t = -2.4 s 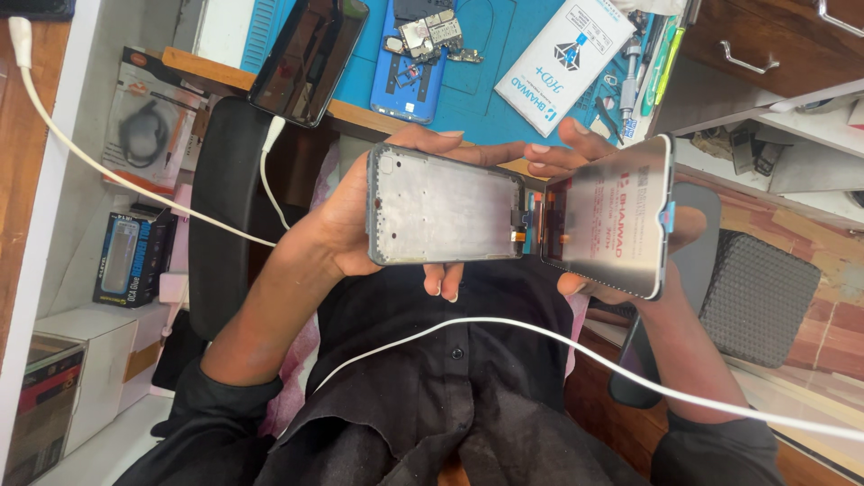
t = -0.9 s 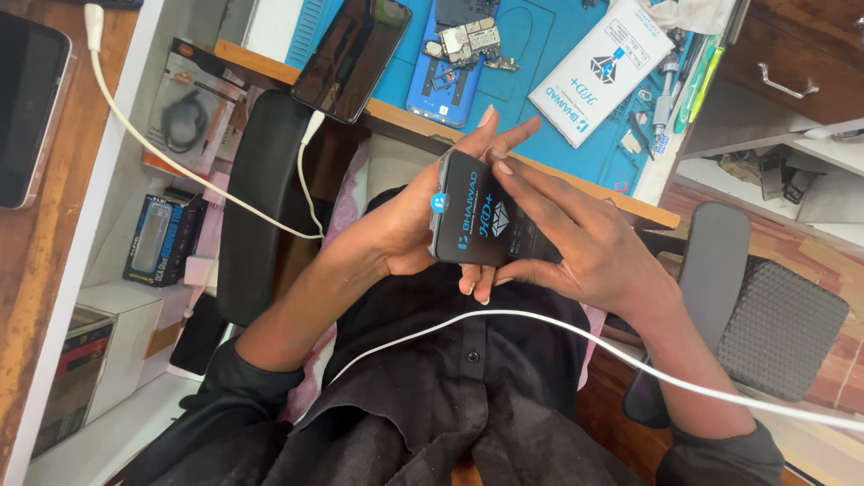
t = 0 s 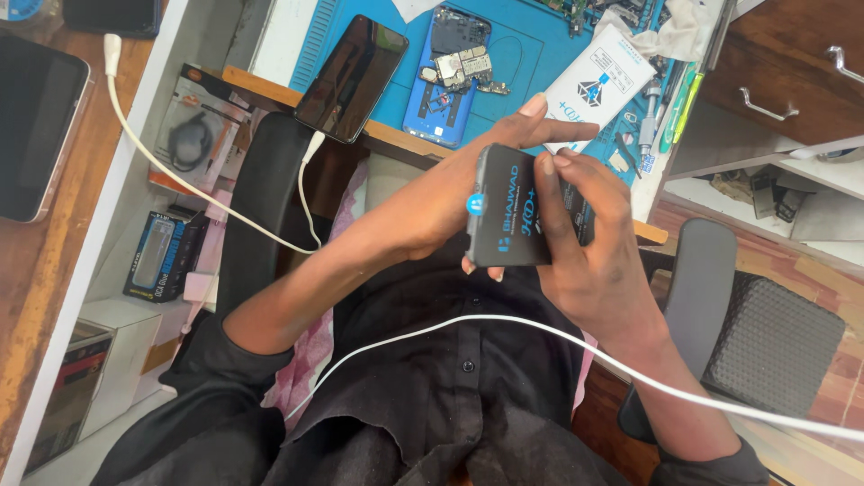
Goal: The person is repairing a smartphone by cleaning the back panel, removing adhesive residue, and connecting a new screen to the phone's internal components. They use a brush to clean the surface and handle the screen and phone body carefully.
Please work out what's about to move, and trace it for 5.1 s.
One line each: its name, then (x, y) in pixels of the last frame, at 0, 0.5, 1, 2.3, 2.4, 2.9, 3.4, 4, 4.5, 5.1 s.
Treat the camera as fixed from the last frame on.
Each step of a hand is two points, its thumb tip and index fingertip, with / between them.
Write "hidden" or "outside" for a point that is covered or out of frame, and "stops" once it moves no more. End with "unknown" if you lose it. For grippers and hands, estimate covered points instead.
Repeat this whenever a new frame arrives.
phone body with battery: (478, 223) (553, 130) (491, 150) (461, 154) (473, 158) (484, 169) (495, 182) (497, 186) stops
phone motherboard: (462, 68) (462, 68) (462, 68) (654, 40) (641, 51) (598, 87) (544, 112) (523, 124) (521, 126) (528, 131)
small charging circuit board: (494, 88) (494, 88) hidden hidden (560, 180) (559, 168) hidden hidden hidden hidden
left hand: (526, 106)/(586, 129) (467, 86)/(523, 96) (438, 104)/(494, 92) (414, 108)/(487, 94) (426, 112)/(498, 98) (445, 124)/(511, 111) (470, 146)/(512, 123) (478, 153)/(511, 122) (452, 141)/(529, 143) (455, 142)/(532, 145)
right hand: (539, 224)/(541, 162) (559, 186)/(541, 120) (532, 132)/(498, 139) (698, 34)/(658, 26) (709, 50)/(642, 53) (642, 86)/(615, 103) (585, 119)/(581, 128) (563, 140)/(578, 107) (551, 141)/(563, 109) (563, 144)/(576, 118)

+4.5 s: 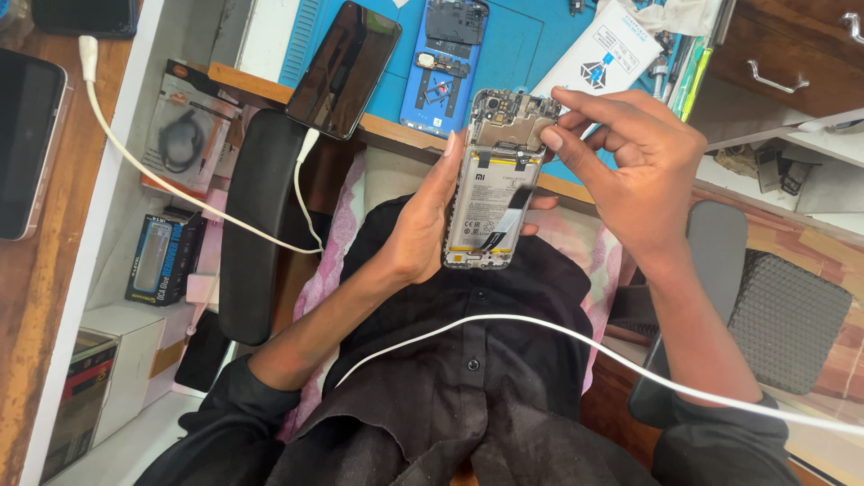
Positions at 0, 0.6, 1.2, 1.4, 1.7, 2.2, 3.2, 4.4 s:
phone body with battery: (495, 181) (497, 184) (503, 191) (502, 192) (502, 189) (502, 193) (511, 209) (499, 201)
phone motherboard: (516, 121) (523, 127) (538, 134) (537, 133) (552, 124) (549, 136) (539, 149) (512, 145)
left hand: (445, 136)/(527, 135) (448, 137)/(530, 137) (451, 140)/(535, 142) (445, 140)/(528, 137) (443, 138)/(528, 131) (459, 145)/(532, 137) (537, 214)/(536, 176) (498, 168)/(512, 147)
right hand: (549, 133)/(561, 99) (562, 135)/(576, 107) (575, 148)/(581, 111) (576, 150)/(580, 114) (590, 142)/(597, 105) (588, 148)/(594, 115) (576, 157)/(585, 124) (537, 158)/(552, 125)

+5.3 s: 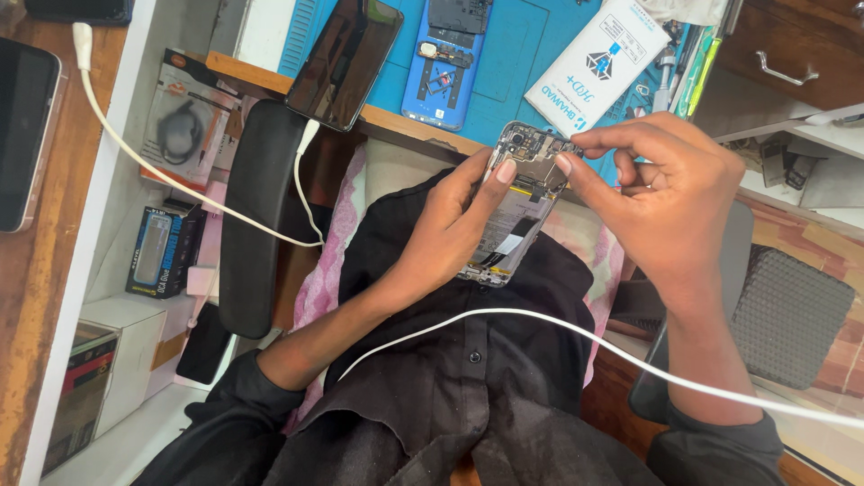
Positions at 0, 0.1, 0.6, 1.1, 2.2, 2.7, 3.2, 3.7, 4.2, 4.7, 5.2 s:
phone body with battery: (512, 208) (510, 207) (512, 205) (518, 202) (527, 213) (543, 204) (541, 215) (543, 217) (512, 193) (517, 189) (525, 198)
phone motherboard: (535, 155) (531, 155) (533, 155) (533, 154) (546, 164) (569, 174) (560, 174) (568, 171) (529, 133) (533, 145) (544, 149)
left hand: (506, 166)/(527, 160) (504, 165)/(520, 162) (504, 164)/(523, 164) (505, 164)/(520, 158) (515, 179)/(517, 139) (533, 209)/(531, 153) (527, 202)/(524, 153) (532, 199)/(530, 145) (512, 145)/(503, 107) (530, 164)/(510, 93) (521, 157)/(522, 100)
right hand: (568, 158)/(583, 137) (561, 159)/(576, 139) (569, 164)/(570, 136) (570, 160)/(572, 137) (568, 172)/(582, 128) (542, 184)/(556, 152) (529, 181)/(541, 156) (537, 176)/(546, 161) (559, 168)/(585, 102) (569, 157)/(591, 130) (586, 148)/(598, 127)

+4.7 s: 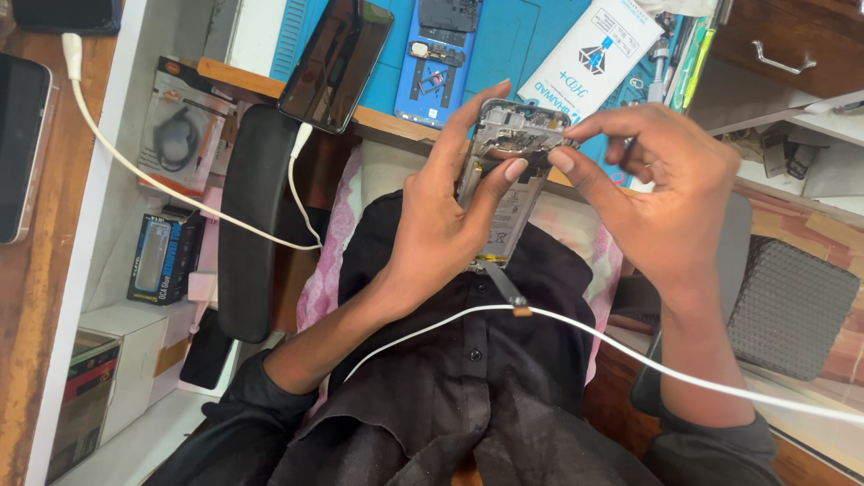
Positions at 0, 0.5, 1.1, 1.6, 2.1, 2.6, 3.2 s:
phone body with battery: (506, 189) (514, 198) (512, 197) (506, 199) (506, 200) (488, 183) (448, 158)
phone motherboard: (520, 144) (532, 148) (526, 150) (517, 149) (520, 148) (486, 122) (440, 99)
left hand: (518, 163)/(495, 93) (509, 157)/(509, 99) (503, 157)/(504, 102) (497, 160)/(495, 114) (502, 159)/(497, 120) (487, 138)/(464, 79) (450, 114)/(433, 74)
right hand: (557, 155)/(578, 128) (573, 146)/(584, 124) (556, 149)/(578, 131) (551, 150)/(572, 123) (556, 151)/(557, 125) (608, 158)/(576, 152) (589, 215)/(586, 200)

